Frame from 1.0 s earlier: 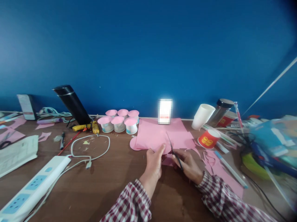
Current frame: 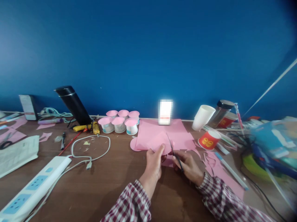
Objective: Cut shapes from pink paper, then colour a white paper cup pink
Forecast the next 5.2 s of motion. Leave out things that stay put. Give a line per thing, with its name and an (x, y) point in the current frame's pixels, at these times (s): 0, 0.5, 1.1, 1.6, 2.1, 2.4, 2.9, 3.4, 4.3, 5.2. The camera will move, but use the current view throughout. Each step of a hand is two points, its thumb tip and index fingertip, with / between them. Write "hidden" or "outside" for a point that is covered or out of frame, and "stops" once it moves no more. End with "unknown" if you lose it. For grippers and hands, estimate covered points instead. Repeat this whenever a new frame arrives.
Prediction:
black-handled scissors: (174, 152) (174, 153) (174, 152) (173, 152) (174, 153) (175, 150) (181, 146) (178, 148) (178, 148) (174, 158)
small pink paper piece with rounded edge: (161, 143) (160, 143) (160, 143) (159, 143) (160, 143) (158, 142) (151, 137) (155, 140) (159, 145) (164, 147)
left hand: (165, 144)/(163, 148) (165, 144)/(161, 148) (165, 144)/(162, 148) (165, 144)/(161, 149) (165, 144)/(161, 149) (164, 142)/(159, 147) (156, 139)/(154, 140) (160, 143)/(157, 144) (164, 146)/(163, 148) (168, 150)/(173, 147)
right hand: (171, 157)/(168, 156) (171, 157)/(169, 157) (171, 157)/(168, 156) (171, 157)/(168, 156) (171, 157)/(168, 156) (173, 153)/(170, 152) (177, 149)/(180, 145) (173, 153)/(178, 154) (175, 151)/(181, 156) (169, 164)/(177, 162)

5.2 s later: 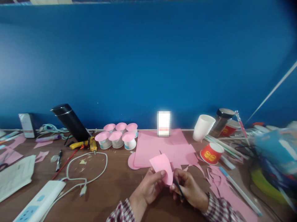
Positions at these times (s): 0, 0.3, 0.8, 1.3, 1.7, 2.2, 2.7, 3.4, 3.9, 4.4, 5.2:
black-handled scissors: (174, 178) (173, 183) (176, 168) (172, 172) stops
small pink paper piece with rounded edge: (162, 167) (162, 166) (152, 158) (150, 158) (151, 160) (154, 161) (156, 160) (156, 162) stops
left hand: (166, 171)/(172, 166) (165, 170)/(170, 173) (157, 162)/(156, 161) (155, 161)/(154, 161) (158, 162)/(157, 165) (160, 163)/(157, 164) (161, 165)/(158, 164) (161, 164)/(158, 165) (161, 164)/(158, 166) (160, 164)/(159, 165) (161, 165)/(161, 167)
right hand: (169, 187)/(178, 183) (167, 191)/(177, 186) (173, 174)/(174, 164) (168, 183)/(170, 172) (168, 181)/(167, 174) (168, 183)/(164, 174) (169, 181)/(165, 172) (168, 182)/(164, 175) stops

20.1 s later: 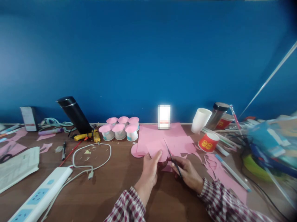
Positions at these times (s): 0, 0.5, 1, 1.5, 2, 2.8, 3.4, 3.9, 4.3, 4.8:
small pink paper piece with rounded edge: (158, 149) (157, 150) (158, 150) (158, 150) (158, 150) (158, 150) (157, 150) (157, 149) (157, 146) (165, 149)
left hand: (163, 149)/(161, 150) (163, 149)/(160, 151) (164, 150)/(161, 151) (163, 150)/(162, 150) (164, 149)/(162, 150) (163, 149)/(161, 150) (163, 149)/(160, 150) (162, 149)/(159, 150) (161, 149)/(159, 152) (166, 155)/(169, 156)
right hand: (170, 163)/(166, 160) (170, 163)/(166, 162) (170, 164)/(167, 162) (170, 164)/(167, 161) (170, 164)/(167, 161) (170, 163)/(167, 162) (170, 163)/(166, 162) (170, 161)/(168, 160) (170, 162)/(172, 157) (171, 165)/(177, 163)

